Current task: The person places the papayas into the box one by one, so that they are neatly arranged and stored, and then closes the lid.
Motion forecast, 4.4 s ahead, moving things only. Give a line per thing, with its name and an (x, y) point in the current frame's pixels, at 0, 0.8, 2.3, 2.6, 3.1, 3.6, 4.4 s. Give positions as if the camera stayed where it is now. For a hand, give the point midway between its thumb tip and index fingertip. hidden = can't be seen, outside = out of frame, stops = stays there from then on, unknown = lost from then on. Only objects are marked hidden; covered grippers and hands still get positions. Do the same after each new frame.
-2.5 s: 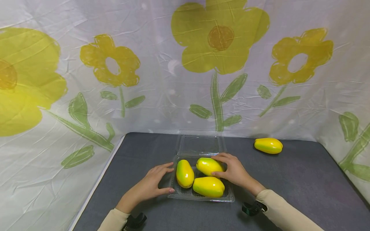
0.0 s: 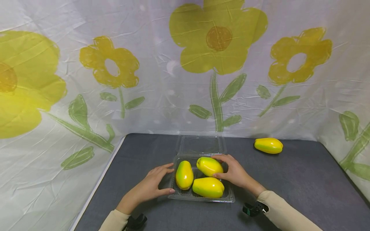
yellow-green papaya: (210, 167) (210, 168) (215, 168) (218, 168) stops
right hand: (208, 166) (207, 166) (208, 165) (213, 164) (219, 166) (219, 165) (226, 170)

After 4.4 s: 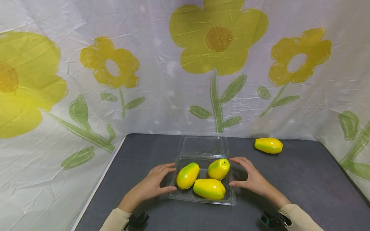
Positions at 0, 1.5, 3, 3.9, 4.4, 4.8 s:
yellow-green papaya: (188, 176) (189, 177) (188, 172) (190, 168) stops
left hand: (173, 178) (192, 170) (186, 166) stops
right hand: (226, 171) (227, 184) stops

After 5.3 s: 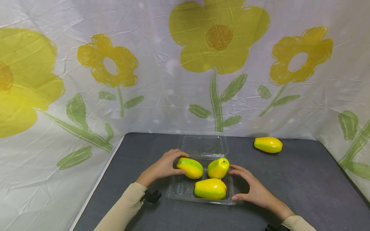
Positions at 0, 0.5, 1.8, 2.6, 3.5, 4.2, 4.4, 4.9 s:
left hand: (185, 164) (195, 158) (222, 163) (212, 161) (207, 163) (206, 163) stops

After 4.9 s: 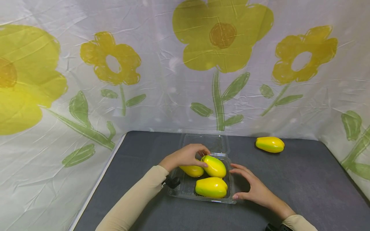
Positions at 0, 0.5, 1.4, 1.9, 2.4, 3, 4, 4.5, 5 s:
left hand: (206, 160) (199, 158) (175, 165) (171, 174) (172, 178) (172, 181) unknown
right hand: (227, 183) (227, 183) (227, 183) (227, 183) (227, 182) (227, 183) (215, 185) (212, 186) (212, 186)

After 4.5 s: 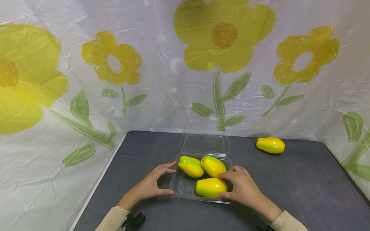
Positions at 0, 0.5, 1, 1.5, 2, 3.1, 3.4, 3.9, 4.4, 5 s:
yellow-green papaya: (212, 188) (212, 188) (211, 187) (210, 186) (209, 183) (208, 183) (207, 182) (205, 182) (202, 183) (199, 183)
right hand: (212, 187) (213, 187) (212, 186) (211, 184) (212, 181) (210, 181) (209, 179) (207, 181) (205, 181) (201, 183)

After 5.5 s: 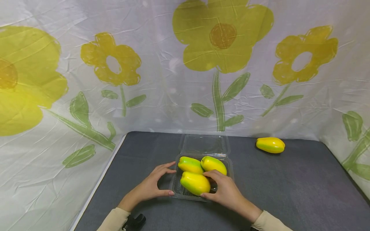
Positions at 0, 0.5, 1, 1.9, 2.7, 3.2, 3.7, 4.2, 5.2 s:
yellow-green papaya: (195, 184) (193, 184) (191, 184) (189, 184) stops
right hand: (198, 184) (195, 184) (193, 184) (191, 184) (190, 183) (190, 184) (191, 184) (192, 185) (219, 171)

